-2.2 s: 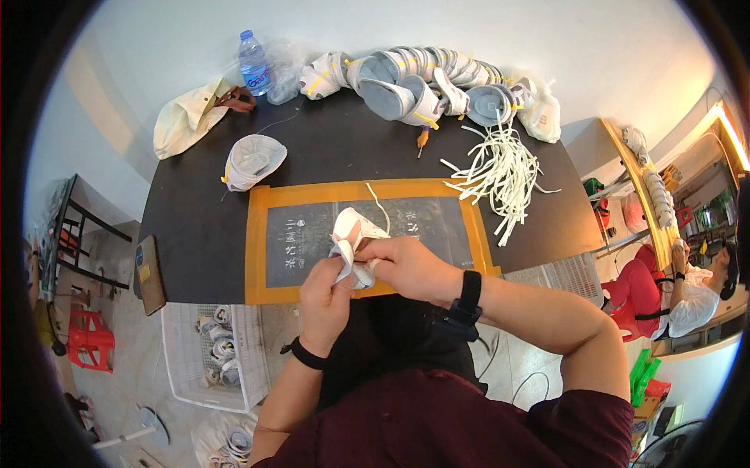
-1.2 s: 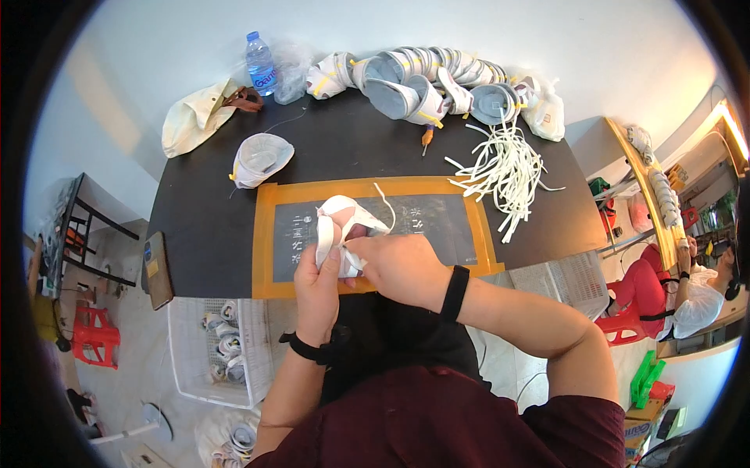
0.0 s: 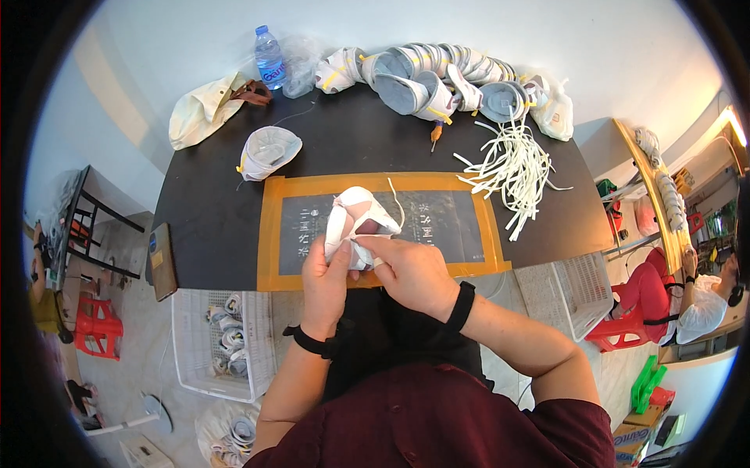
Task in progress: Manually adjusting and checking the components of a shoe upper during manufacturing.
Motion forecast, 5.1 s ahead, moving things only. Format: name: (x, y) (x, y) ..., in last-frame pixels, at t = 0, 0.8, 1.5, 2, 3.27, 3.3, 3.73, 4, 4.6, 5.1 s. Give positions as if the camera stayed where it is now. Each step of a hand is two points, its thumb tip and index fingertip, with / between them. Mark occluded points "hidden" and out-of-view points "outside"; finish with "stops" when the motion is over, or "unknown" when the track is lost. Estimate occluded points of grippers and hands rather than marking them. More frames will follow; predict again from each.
white and pink shoe upper: (357, 225) (361, 227) (360, 222) (359, 223) (386, 255) (386, 256) (386, 257) (385, 257) (406, 265) (369, 244)
white shoelace: (400, 207) (403, 206) (402, 207) (403, 207) (427, 205) (432, 207) (410, 215) (411, 214) (402, 236) (385, 263)
left hand: (346, 243)/(349, 232) (350, 248)/(355, 237) (349, 242)/(351, 231) (348, 240)/(351, 231) (387, 286)/(398, 273) (388, 288)/(399, 276) (379, 288)/(389, 275) (381, 292)/(391, 282) (385, 303)/(397, 292) (354, 267)/(359, 257)
right hand: (380, 259)/(363, 239) (378, 257)/(364, 240) (380, 261)/(364, 239) (378, 260)/(364, 237) (398, 254)/(384, 243) (396, 254)/(381, 244) (402, 273)/(396, 265) (403, 275)/(405, 268) (423, 228)/(420, 220) (419, 265)/(401, 254)

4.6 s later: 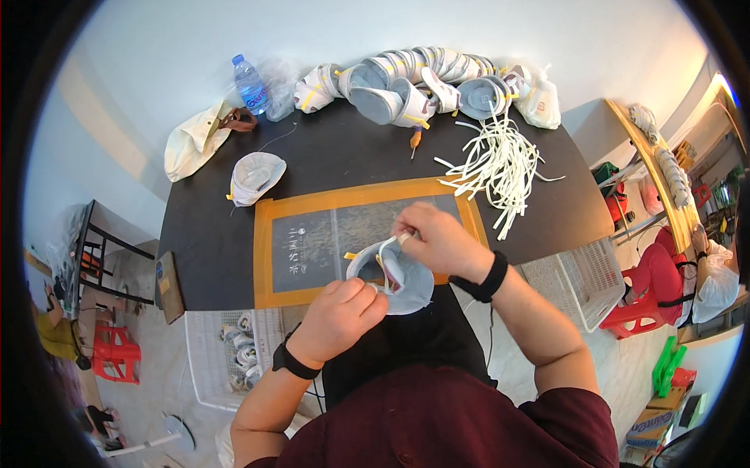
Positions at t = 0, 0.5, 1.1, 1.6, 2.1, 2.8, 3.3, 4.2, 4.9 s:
white and pink shoe upper: (390, 276) (351, 259) (338, 277) (346, 286) (336, 286) (334, 285) (350, 273) (352, 278) (343, 293)
white shoelace: (386, 248) (366, 276) (365, 286) (363, 295) (359, 288) (358, 286) (371, 301) (369, 318) (359, 292)
left hand: (373, 314)/(382, 304) (338, 282)/(343, 272) (318, 288)/(327, 276) (320, 302)/(328, 291) (312, 302)/(317, 289) (314, 307)/(320, 294) (351, 309)/(351, 299) (346, 301)/(349, 293) (325, 311)/(329, 302)
right hand: (405, 238)/(402, 231) (399, 276)/(380, 267) (399, 285)/(394, 282) (385, 279)/(381, 275) (395, 281)/(392, 274) (399, 277)/(399, 266) (363, 304)/(368, 296) (357, 321)/(364, 315) (382, 275)/(384, 272)

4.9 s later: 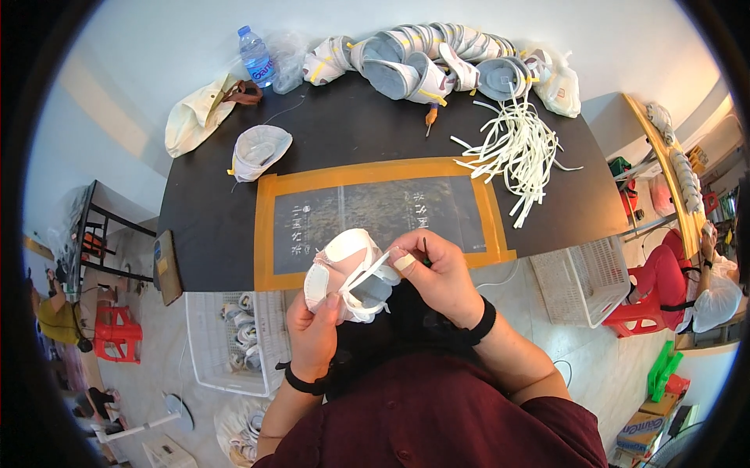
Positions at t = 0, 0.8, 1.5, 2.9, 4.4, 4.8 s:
white and pink shoe upper: (348, 275) (338, 273) (342, 275) (360, 271) (319, 247) (348, 253)
white shoelace: (366, 275) (358, 276) (362, 279) (364, 287) (307, 216) (354, 258)
green-handled lacing hook: hidden (427, 243) (415, 253) hidden hidden hidden
left hand: (329, 295)/(333, 285) (314, 296)/(312, 271) (317, 295)/(315, 273) (351, 281)/(357, 266) (292, 258)/(296, 225) (337, 262)/(335, 228)
right hand: (390, 258)/(393, 254) (399, 257)/(399, 253) (387, 262)/(390, 263) (382, 294)/(372, 282) (372, 243)/(378, 224) (390, 228)/(383, 229)

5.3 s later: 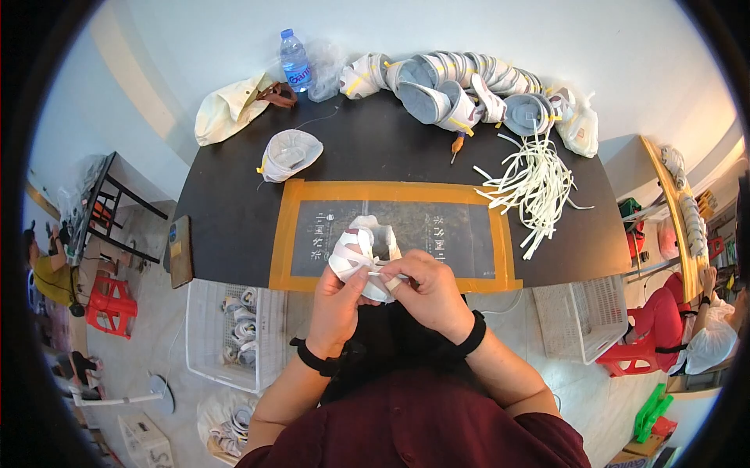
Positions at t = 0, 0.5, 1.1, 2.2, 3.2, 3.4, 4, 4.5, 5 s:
white and pink shoe upper: (366, 257) (368, 259) (368, 262) (359, 226) (363, 228) (368, 223) (366, 228) (375, 228) (376, 230)
white shoelace: (373, 264) (375, 268) (377, 273) (379, 229) (376, 233) (383, 227) hidden hidden hidden
green-handled lacing hook: (398, 276) (406, 279) (408, 281) (406, 256) hidden hidden hidden hidden hidden
left hand: (363, 273)/(362, 249) (370, 281)/(366, 251) (375, 289)/(368, 258) (366, 241)/(359, 217) (369, 245)/(362, 221) (371, 246)/(368, 229) (374, 252)/(373, 245) stops
right hand: (387, 281)/(384, 274) (395, 281)/(395, 276) (394, 282)/(392, 276) (395, 258)/(388, 248) (399, 256)/(389, 250) (402, 255)/(393, 251) (392, 255)/(387, 243) (402, 265)/(394, 257) (391, 252)/(391, 247)

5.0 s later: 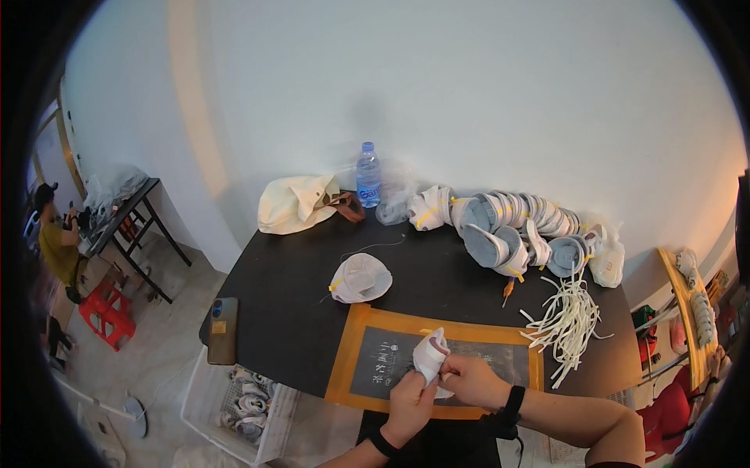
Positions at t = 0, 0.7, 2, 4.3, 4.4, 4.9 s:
white and pink shoe upper: (431, 360) (430, 367) (427, 400) (424, 383) stops
white shoelace: hidden (440, 378) (428, 391) (438, 376) stops
left hand: (433, 381)/(432, 375) (421, 375)/(422, 355) (418, 401)/(416, 381) (422, 406)/(423, 393) (424, 408)/(424, 393) (430, 405)/(427, 387)
right hand: (442, 381)/(442, 376) (500, 367)/(500, 359) (449, 394)/(441, 383) (445, 401)/(438, 394) (437, 397)/(433, 392) (446, 388)/(444, 386)

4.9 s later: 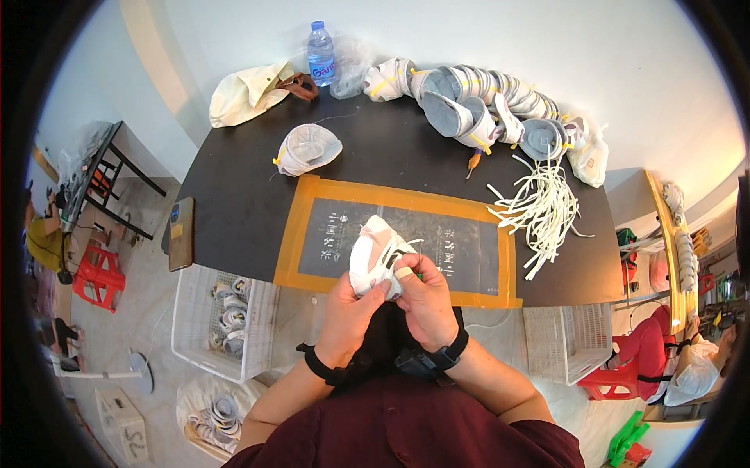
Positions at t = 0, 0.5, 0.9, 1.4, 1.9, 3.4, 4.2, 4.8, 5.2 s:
white and pink shoe upper: (379, 256) (380, 259) (378, 258) (378, 253) (383, 254) (382, 248) (378, 250) (361, 270) (359, 271)
white shoelace: (391, 252) (394, 253) (392, 253) (395, 253) (398, 255) hidden (379, 251) (371, 263) (372, 261)
green-handled lacing hook: (417, 275) (421, 277) (418, 282) (399, 285) (399, 283) hidden hidden (401, 293) (395, 289)
left hand: (385, 286)/(381, 265) (386, 291)/(381, 265) (385, 288)/(381, 267) (383, 281)/(381, 266) (385, 280)/(380, 276) (374, 274)/(370, 266) (366, 265)/(368, 267) (361, 286)/(362, 275) (360, 286)/(359, 272)
right hand: (401, 266)/(399, 264) (401, 269)/(405, 272) (399, 276)/(403, 276) (409, 295)/(407, 288) (411, 295)/(408, 285) (391, 273)/(392, 267) (408, 312)/(412, 301) (388, 295)/(381, 276) (385, 293)/(384, 280)

